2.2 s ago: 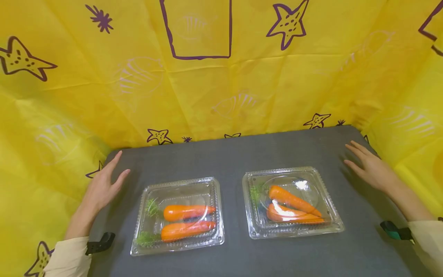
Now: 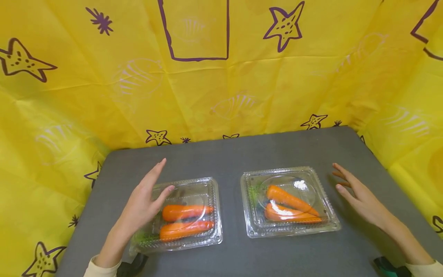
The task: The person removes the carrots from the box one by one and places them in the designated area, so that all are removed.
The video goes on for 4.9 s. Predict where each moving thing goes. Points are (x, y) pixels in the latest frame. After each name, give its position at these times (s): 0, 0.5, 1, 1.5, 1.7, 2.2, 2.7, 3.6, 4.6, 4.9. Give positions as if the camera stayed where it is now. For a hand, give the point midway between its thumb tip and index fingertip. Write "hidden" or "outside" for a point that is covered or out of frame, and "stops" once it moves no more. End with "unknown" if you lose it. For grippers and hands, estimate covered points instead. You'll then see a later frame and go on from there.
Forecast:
left hand: (166, 175) (196, 186) (225, 193) (246, 211) (249, 217) (249, 219) (248, 221) (254, 219) stops
right hand: (336, 176) (334, 180) (330, 184) (329, 186) (328, 187) (331, 189) (331, 194) (325, 198) stops

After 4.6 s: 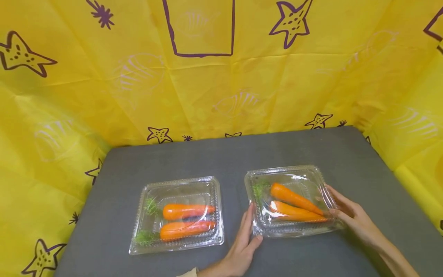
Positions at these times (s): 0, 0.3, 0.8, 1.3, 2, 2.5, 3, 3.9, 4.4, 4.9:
right hand: (329, 199) (328, 199) (330, 199) (335, 212) (337, 220) (337, 228) (345, 238) (343, 237) (344, 237) (341, 234)

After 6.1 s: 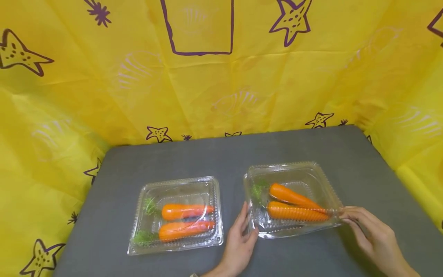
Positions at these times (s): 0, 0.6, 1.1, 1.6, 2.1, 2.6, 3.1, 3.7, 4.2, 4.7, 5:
clear plastic clamshell box: (293, 199) (294, 199) (295, 198) (294, 194) (293, 189) (292, 185) (291, 183) (290, 184) (289, 186) stops
right hand: (345, 224) (353, 217) (360, 190) (357, 156) (348, 136) (336, 125) (326, 126) (315, 130) (309, 137) (305, 144) (305, 144)

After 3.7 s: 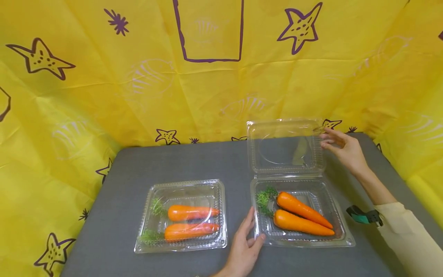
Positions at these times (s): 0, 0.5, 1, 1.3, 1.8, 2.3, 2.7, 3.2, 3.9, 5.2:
orange carrot with green top: (300, 207) (300, 207) (300, 207) (300, 207) (300, 207) (300, 207) (300, 207) (300, 207) (299, 207) (308, 188)
right hand: (322, 136) (316, 143) (312, 151) (312, 150) (316, 150) (310, 154) (296, 177) (289, 192) (287, 205) (302, 182)

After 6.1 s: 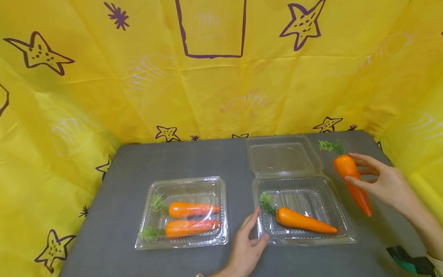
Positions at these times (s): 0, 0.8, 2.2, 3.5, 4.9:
orange carrot with green top: (353, 180) (352, 198) stops
right hand: (347, 169) (345, 185) (356, 178) (300, 201) (288, 214)

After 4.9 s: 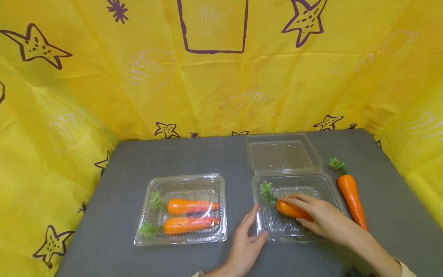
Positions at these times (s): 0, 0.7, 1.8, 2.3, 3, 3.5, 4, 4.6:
orange carrot with green top: (300, 212) (308, 201) (321, 193) (326, 191) (343, 187) (358, 189) (370, 190) (372, 197)
right hand: (288, 212) (299, 199) (314, 183) (323, 177) (341, 173) (357, 173) (367, 175) (368, 183)

